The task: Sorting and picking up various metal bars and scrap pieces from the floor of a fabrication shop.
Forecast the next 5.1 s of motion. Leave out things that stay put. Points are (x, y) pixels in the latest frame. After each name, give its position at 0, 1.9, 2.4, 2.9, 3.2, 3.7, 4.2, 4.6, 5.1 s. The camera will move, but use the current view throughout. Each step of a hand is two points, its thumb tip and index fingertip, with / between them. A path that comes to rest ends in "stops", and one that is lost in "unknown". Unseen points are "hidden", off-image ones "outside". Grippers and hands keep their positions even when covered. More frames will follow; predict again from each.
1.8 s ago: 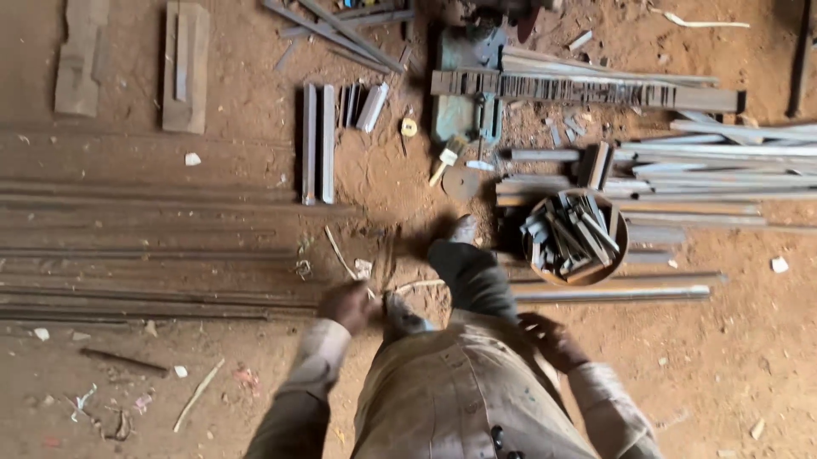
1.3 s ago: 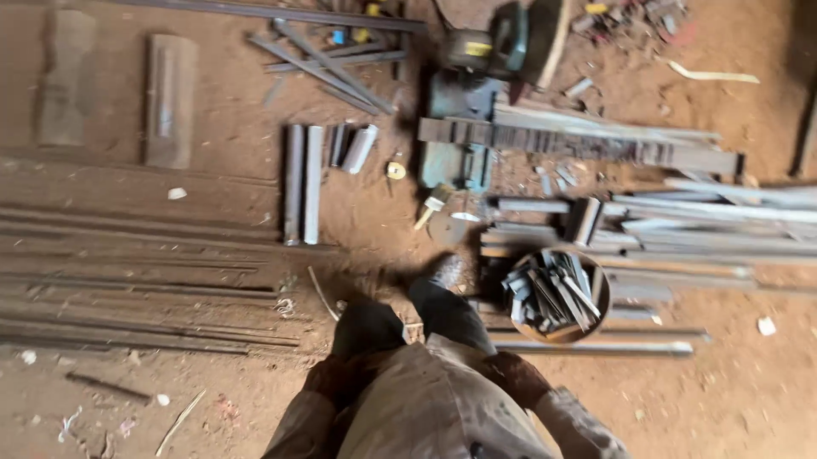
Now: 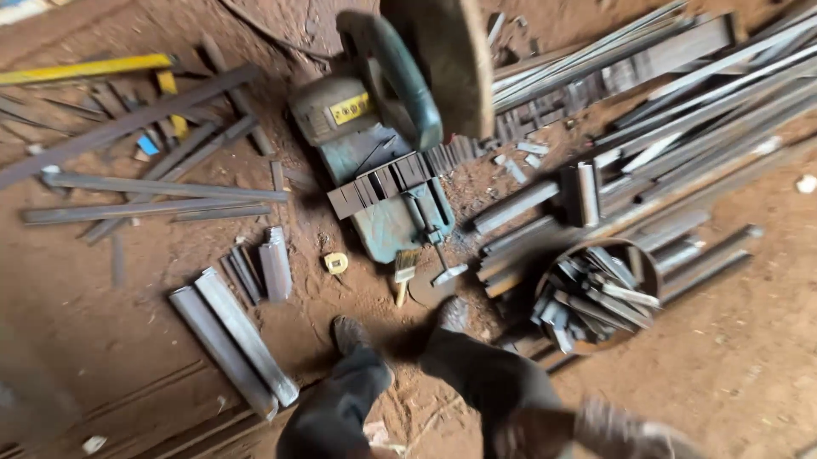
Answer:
long grey angle bar: hidden (577, 104) (594, 89) (548, 97) (533, 139) (566, 140) (548, 153) (557, 154) (548, 152)
long silver angle bar: hidden hidden hidden hidden hidden (535, 102) (535, 102) (552, 95) (537, 94)
left hand: (409, 415)/(408, 390) (410, 100)/(399, 96) unknown
right hand: (512, 423)/(510, 418) (501, 179)/(483, 166) (517, 177)/(540, 164) (492, 193)/(496, 194) (479, 216)/(484, 217) (483, 235)/(491, 237) (474, 242)/(484, 243) (479, 239)/(484, 240) (475, 232)/(482, 232)

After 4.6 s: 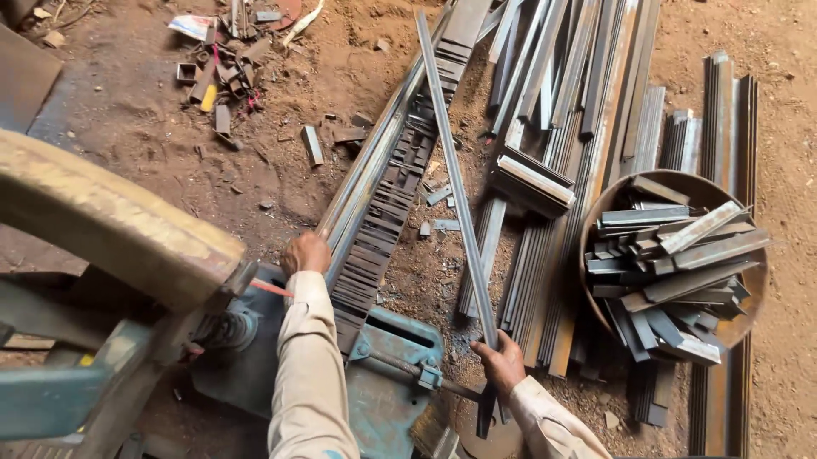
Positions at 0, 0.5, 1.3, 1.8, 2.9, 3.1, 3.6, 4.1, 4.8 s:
long grey angle bar: (456, 185) (450, 191) (490, 154) hidden hidden hidden hidden hidden hidden
long silver angle bar: (373, 147) (371, 159) (457, 140) hidden hidden hidden hidden hidden hidden
bunch of pale steel angle bars: hidden hidden (362, 178) (362, 178) (353, 156) (360, 144) (384, 134) (387, 202) hidden
left hand: (323, 232)/(314, 246) (346, 279)/(346, 299) (439, 300)/(436, 292) (402, 186)/(381, 182) (315, 240)/(287, 238) (324, 241)/(295, 233) (370, 280)/(352, 276) (414, 374)/(401, 366) (376, 139)/(351, 131)
right hand: (473, 343)/(482, 335) (466, 335)/(476, 325) (472, 312)/(479, 307) (605, 162)/(631, 129) (409, 300)/(409, 289) (376, 267)/(372, 268) (374, 239)/(354, 251) (386, 300)/(390, 296) (571, 125)/(585, 82)

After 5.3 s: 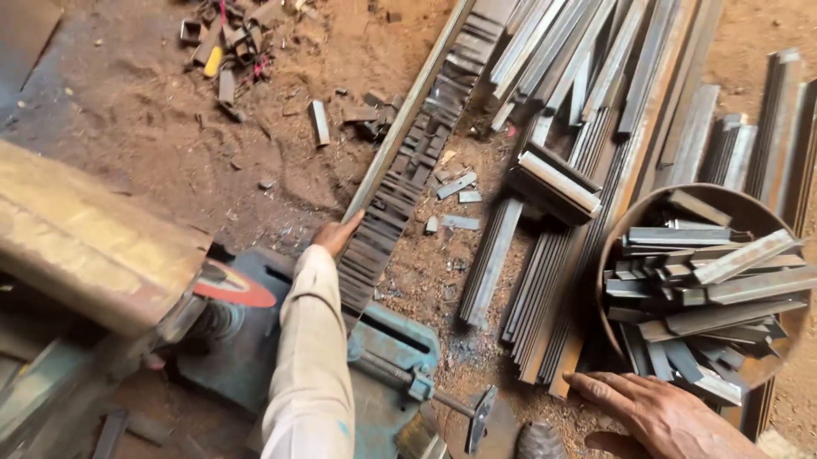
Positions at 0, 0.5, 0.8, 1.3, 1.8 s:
bunch of brownish steel angle bars: (406, 115) (407, 100) (398, 129) (399, 213) (410, 197)
left hand: (361, 212)/(348, 231) (375, 211)/(335, 215) (355, 258)/(324, 244) (417, 351)/(399, 353) (443, 386)/(427, 352)
right hand: (606, 441)/(580, 381) (593, 420)/(567, 361) (576, 411)/(552, 353) (461, 334)/(462, 314) (401, 321)/(406, 324)

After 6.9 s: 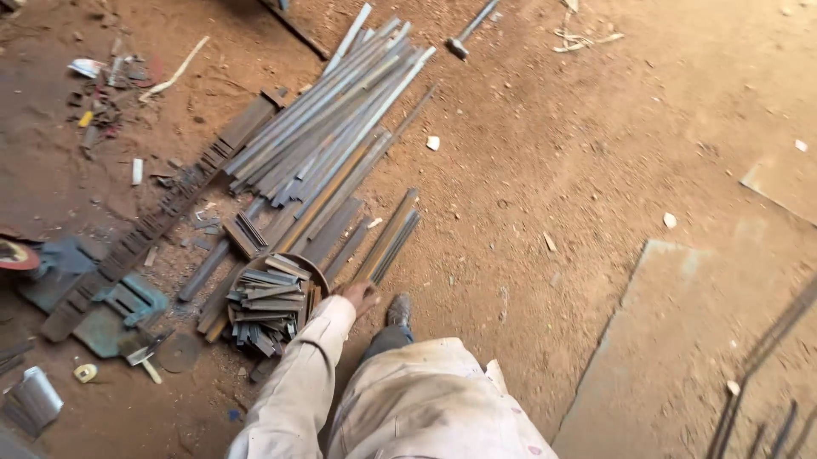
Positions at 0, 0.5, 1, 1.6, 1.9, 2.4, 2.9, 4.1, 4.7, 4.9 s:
short rusty pipe: hidden outside outside outside outside outside outside outside (457, 32) (490, 45)
left hand: (377, 303)/(370, 295) (403, 296)/(389, 284) (473, 265)/(461, 262) (480, 163)/(471, 169) (510, 128)/(496, 137) (518, 108)/(513, 112) (456, 107)/(445, 101) (394, 79)/(366, 67) stops

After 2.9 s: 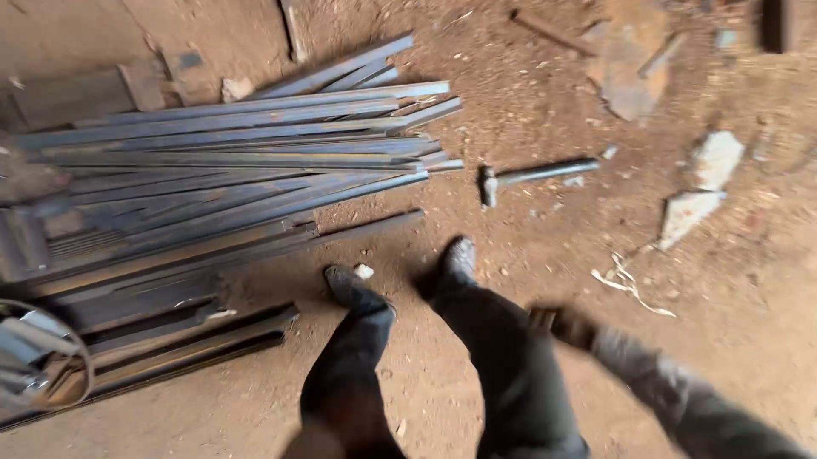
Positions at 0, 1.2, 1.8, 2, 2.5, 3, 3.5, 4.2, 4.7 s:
short rusty pipe: (555, 33) (555, 33) (526, 127) (535, 199) hidden hidden hidden (527, 214) (527, 214)
bunch of nested grey angle bars: hidden hidden hidden hidden hidden (268, 159) (282, 163) (394, 142) (414, 138)
left hand: (365, 333)/(364, 306) (361, 164)/(331, 118) (360, 171)/(327, 126) (358, 172)/(328, 129) (358, 165)/(313, 129) (335, 167)/(318, 140) (354, 174)/(332, 150) (376, 161)/(356, 128) (375, 164)/(350, 138)
right hand: (549, 315)/(541, 301) (568, 132)/(576, 125) (549, 109)/(551, 93) (514, 145)/(516, 130) (364, 165)/(357, 135) (360, 146)/(349, 133) (395, 167)/(375, 152) (551, 132)/(542, 116) (490, 139)/(500, 127)

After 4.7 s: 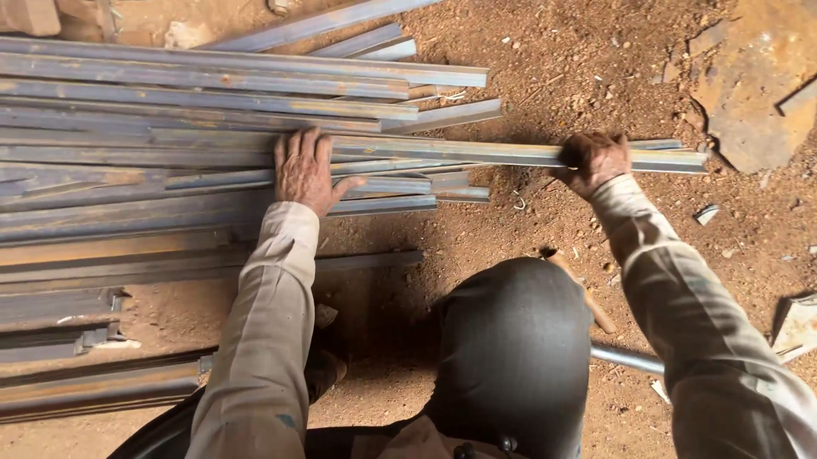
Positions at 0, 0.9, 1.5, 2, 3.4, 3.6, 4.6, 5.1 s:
bunch of nested grey angle bars: (428, 150) (426, 164) (461, 211) (543, 252) (293, 417) stops
bunch of blue-grey angle bars: hidden hidden hidden hidden (190, 162) (190, 162) (222, 180) hidden
left hand: (363, 183)/(331, 137) (331, 205)/(302, 186) (325, 243)/(313, 216) (367, 300)/(366, 260) (339, 188)/(344, 174) (340, 187)/(342, 174) (321, 221)/(324, 165) (283, 215)/(283, 166)
right hand: (543, 175)/(561, 159) (539, 152)/(540, 125) (555, 207)/(534, 186) (504, 256)/(493, 240) (417, 162)/(393, 131) (417, 155)/(400, 133) (444, 215)/(443, 189) unknown

